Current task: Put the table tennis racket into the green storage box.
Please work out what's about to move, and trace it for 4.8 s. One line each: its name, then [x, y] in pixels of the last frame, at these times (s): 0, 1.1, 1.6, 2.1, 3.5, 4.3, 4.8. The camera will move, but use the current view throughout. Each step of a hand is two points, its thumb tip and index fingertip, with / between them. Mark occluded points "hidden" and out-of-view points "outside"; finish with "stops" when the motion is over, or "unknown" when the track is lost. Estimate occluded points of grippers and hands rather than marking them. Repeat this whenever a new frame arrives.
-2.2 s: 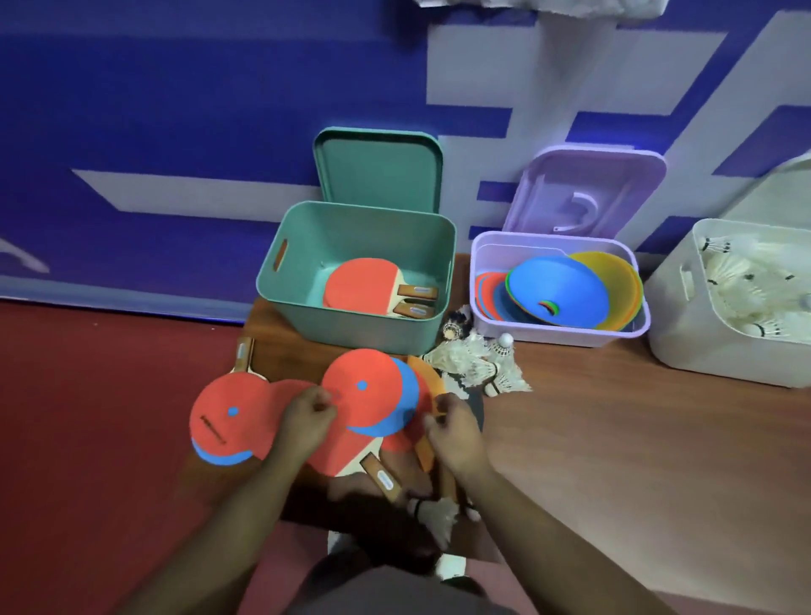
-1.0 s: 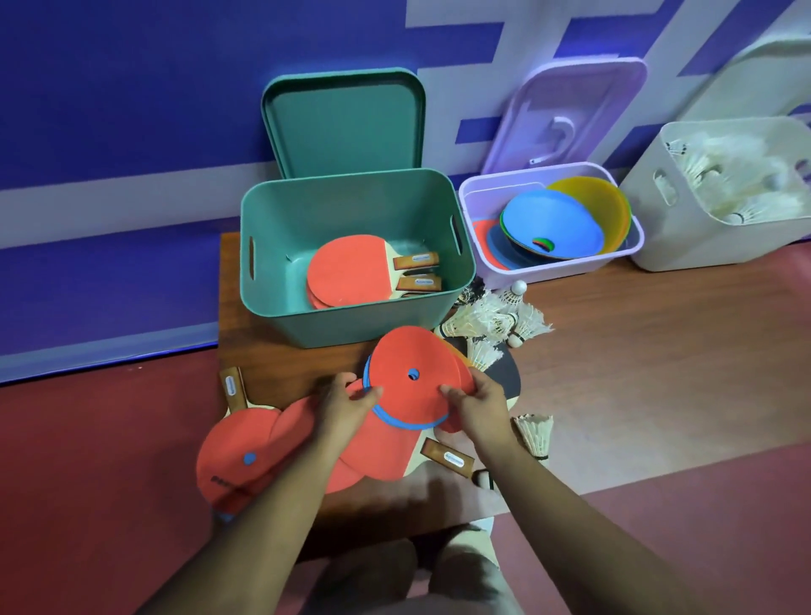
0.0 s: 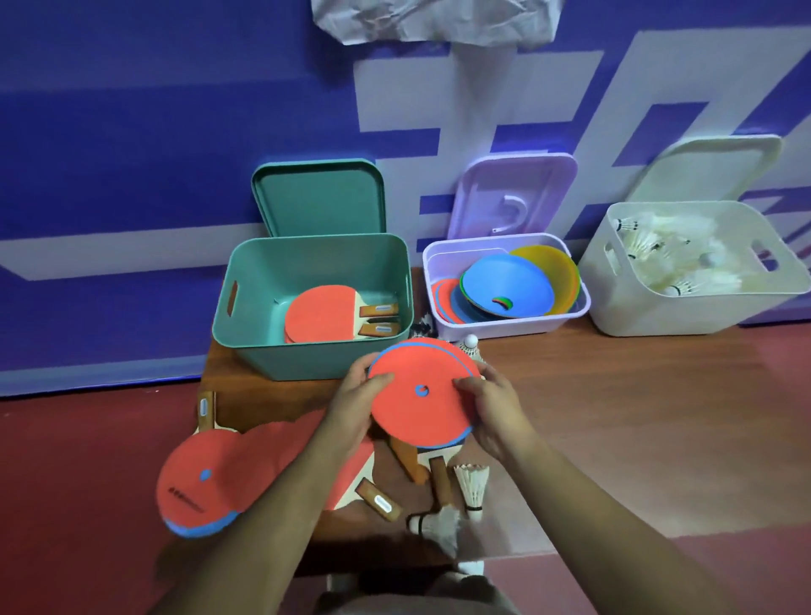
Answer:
stack of red and blue flat discs: [423, 392] [447, 293] [470, 294] [466, 296] [450, 296] stops
blue disc cone stack: [506, 287] [512, 282] [525, 266] [520, 279] [506, 281] stops
bunch of white shuttlecocks: [471, 487] [471, 487] [471, 487] [471, 487] [497, 410] [430, 412] [396, 453]
left hand: [391, 378]/[391, 361] [432, 293]/[423, 267] [449, 296]/[441, 272] [436, 300]/[437, 269] [437, 412]/[435, 405] [428, 435]/[425, 404] [374, 485]/[373, 449]
right hand: [454, 383]/[453, 368] [502, 304]/[499, 305] [532, 280]/[530, 289] [507, 303]/[505, 308] [513, 416]/[511, 410] [459, 406]/[458, 413] [415, 471]/[422, 436]

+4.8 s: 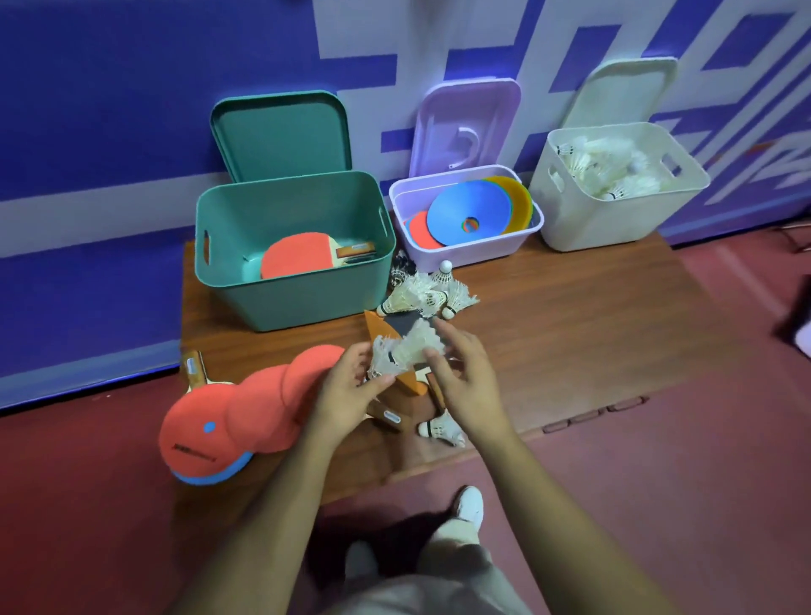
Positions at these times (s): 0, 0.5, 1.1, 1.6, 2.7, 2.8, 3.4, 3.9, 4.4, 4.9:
bunch of white shuttlecocks: [405, 351] [397, 354] [420, 368] [399, 327] [509, 192] [548, 173] [607, 149] hidden hidden hidden
left hand: [391, 380]/[386, 348] [385, 381]/[377, 352] [410, 400]/[411, 371] [386, 364]/[381, 335] [500, 217]/[487, 195] [537, 196]/[528, 178] [611, 162]/[585, 160] [535, 224]/[530, 227] [436, 302]/[425, 292] [419, 300]/[422, 299]
right hand: [430, 351]/[431, 322] [444, 421]/[450, 420] [436, 367]/[438, 358] [442, 318]/[440, 315] [541, 183]/[535, 194] [581, 166]/[577, 174] [637, 135]/[640, 120] [588, 194]/[577, 184] [476, 290]/[479, 288] [490, 272]/[492, 274]

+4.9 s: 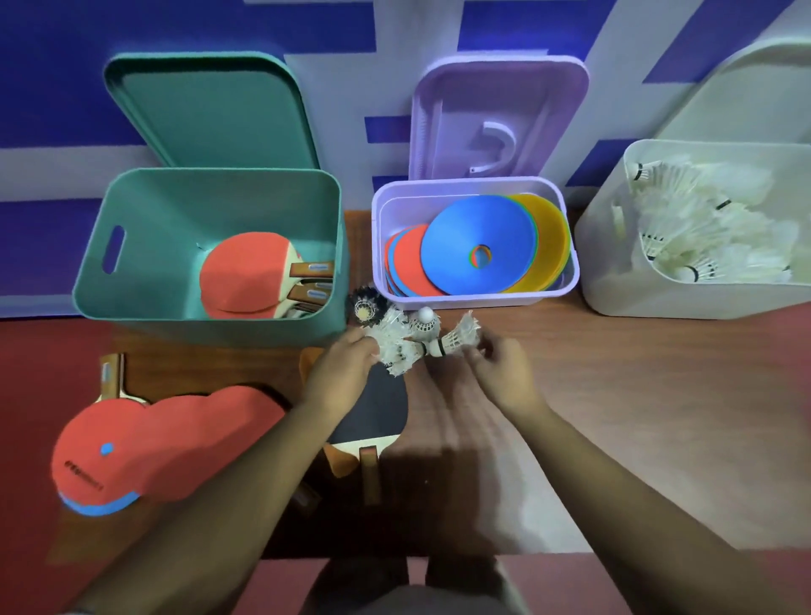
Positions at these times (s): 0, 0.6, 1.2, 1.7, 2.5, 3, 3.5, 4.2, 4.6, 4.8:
bunch of white shuttlecocks: [416, 340] [385, 343] [382, 348] [431, 323] [750, 195] [717, 186] hidden hidden hidden hidden
stack of white shuttlecocks: hidden hidden hidden hidden [449, 337] [449, 337] [449, 337] [389, 333] [386, 338] [397, 331]
left hand: [369, 360]/[372, 359] [375, 357]/[363, 310] [353, 380]/[349, 354] [411, 366]/[411, 334] [810, 224]/[791, 180] [756, 189]/[756, 146] [464, 292]/[473, 271] [345, 369]/[363, 338] [366, 362]/[356, 358] [379, 363]/[366, 357]
right hand: [468, 348]/[468, 354] [382, 335]/[384, 331] [411, 372]/[397, 361] [465, 315]/[463, 319] outside outside [607, 269]/[589, 240] [416, 349]/[419, 307] [443, 341]/[435, 321] [455, 343]/[458, 288]

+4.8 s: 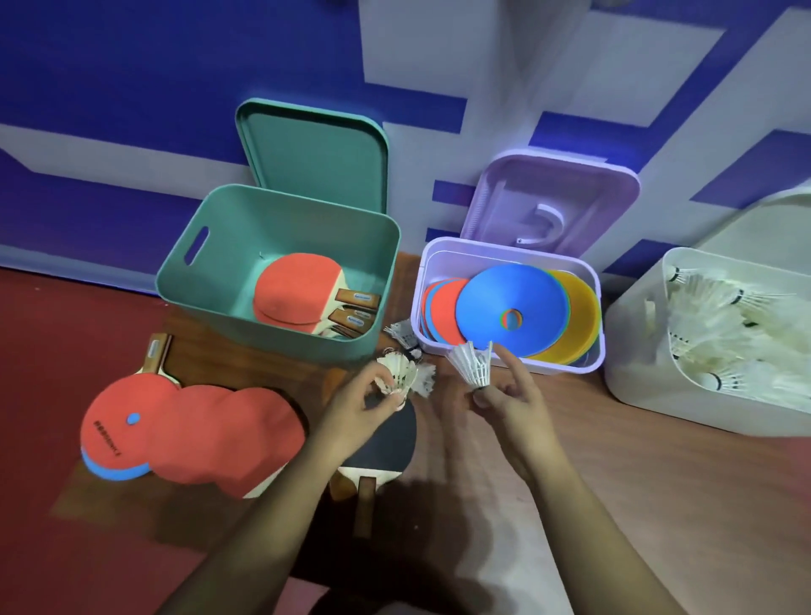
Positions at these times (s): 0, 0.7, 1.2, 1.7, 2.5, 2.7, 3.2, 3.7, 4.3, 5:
stack of white shuttlecocks: [424, 372] [523, 400] [521, 415] [492, 418] [451, 399] [451, 399] [491, 412] [482, 430] [493, 433] [475, 431]
black shuttlecock: [396, 354] [396, 354] [396, 354] [396, 354] [385, 364] [388, 379] [465, 395] [462, 414] [477, 411] [460, 406]
white shuttlecock: [403, 336] [403, 336] [403, 336] [403, 336] [403, 336] [403, 336] [403, 336] [403, 336] [407, 343] [412, 351]
left hand: [402, 398]/[391, 390] [531, 416]/[524, 364] [423, 397]/[446, 378] [472, 397]/[463, 368] [397, 385]/[378, 357] [389, 398]/[371, 383] [477, 409]/[468, 392] [420, 365]/[420, 359] [411, 343]/[404, 320] [406, 361]/[403, 318]
right hand: [475, 395]/[488, 345] [517, 446]/[519, 407] [529, 458]/[529, 424] [500, 456]/[496, 419] [456, 436]/[456, 399] [458, 435]/[459, 399] [506, 438]/[503, 408] [501, 458]/[502, 428] [506, 469]/[511, 437] [481, 477]/[486, 441]

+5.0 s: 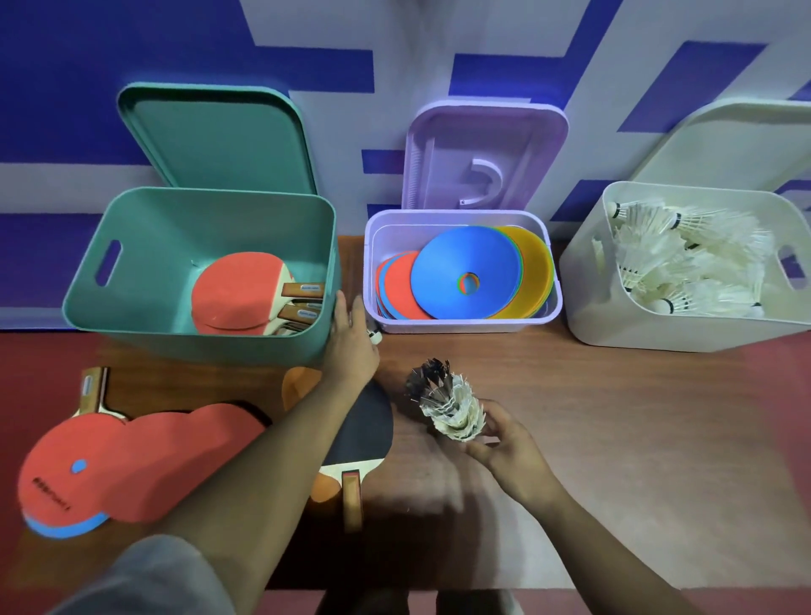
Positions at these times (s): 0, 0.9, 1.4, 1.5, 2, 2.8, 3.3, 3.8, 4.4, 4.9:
stack of white shuttlecocks: [450, 402] [506, 380] [639, 297] [672, 270] [695, 235] [695, 238] [710, 247] stops
black shuttlecock: [430, 379] [489, 363] [635, 288] [675, 256] [687, 230] [706, 246] stops
white shuttlecock: [373, 334] [480, 343] [651, 275] [693, 249] [710, 211] hidden hidden hidden hidden hidden
orange disc cone: [300, 387] [300, 387] [300, 387] [300, 387] [300, 387] [300, 387] [300, 387] [300, 387] [308, 421] [290, 399]
left hand: [368, 345]/[357, 302] [461, 342]/[463, 318] [658, 288]/[663, 266] [700, 263]/[718, 240] [706, 229]/[708, 210] [718, 207]/[675, 181] [356, 461]/[323, 427] [177, 575]/[171, 563] [256, 451]/[258, 449] [255, 405]/[254, 395]
right hand: [461, 446]/[460, 409] [549, 437]/[545, 403] [745, 351]/[747, 317] [793, 322]/[792, 281] outside [804, 238]/[790, 214] [503, 402]/[504, 356] [328, 526]/[351, 485] [300, 472]/[304, 451] [281, 466]/[267, 463]

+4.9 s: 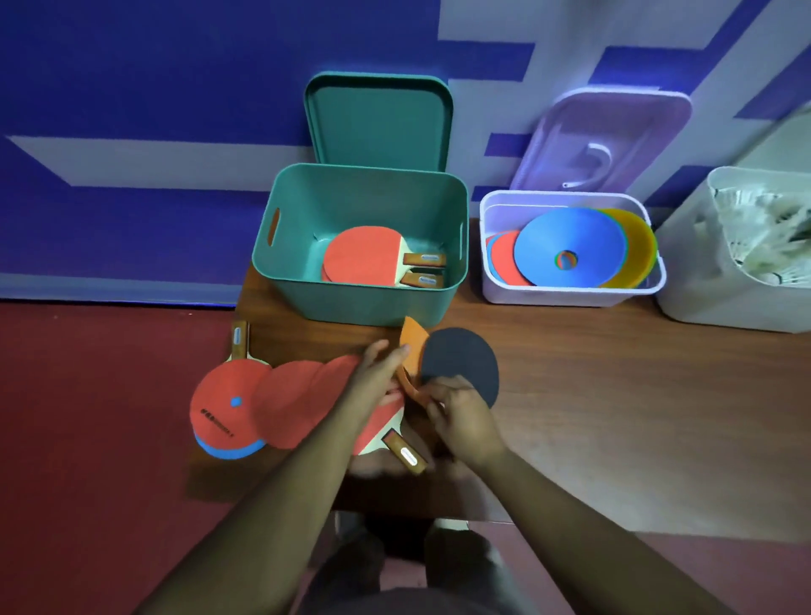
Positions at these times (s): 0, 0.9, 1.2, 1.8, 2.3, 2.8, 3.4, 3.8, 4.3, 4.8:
orange disc cone: [412, 355] [484, 341] [532, 345] [570, 300] [577, 242] [566, 247] stops
black and red table tennis racket: [460, 366] [460, 366] [452, 376] [476, 366] [493, 289] [451, 217] [371, 221] [371, 243] [363, 256] [363, 256]
left hand: [408, 349]/[396, 344] [400, 344]/[404, 354] [440, 376]/[418, 368] [465, 350]/[455, 347] [474, 273]/[464, 271] [420, 231]/[413, 201] [331, 213]/[330, 212] [345, 260]/[334, 244] [291, 252]/[295, 247] [279, 427]/[276, 431]
right hand: [431, 401]/[417, 399] [520, 380]/[524, 382] [571, 391]/[576, 395] [633, 337]/[638, 338] [631, 247]/[638, 256] [512, 266]/[493, 302] [450, 240]/[441, 233] [435, 253]/[431, 245] [411, 289]/[408, 272] [372, 417]/[397, 414]

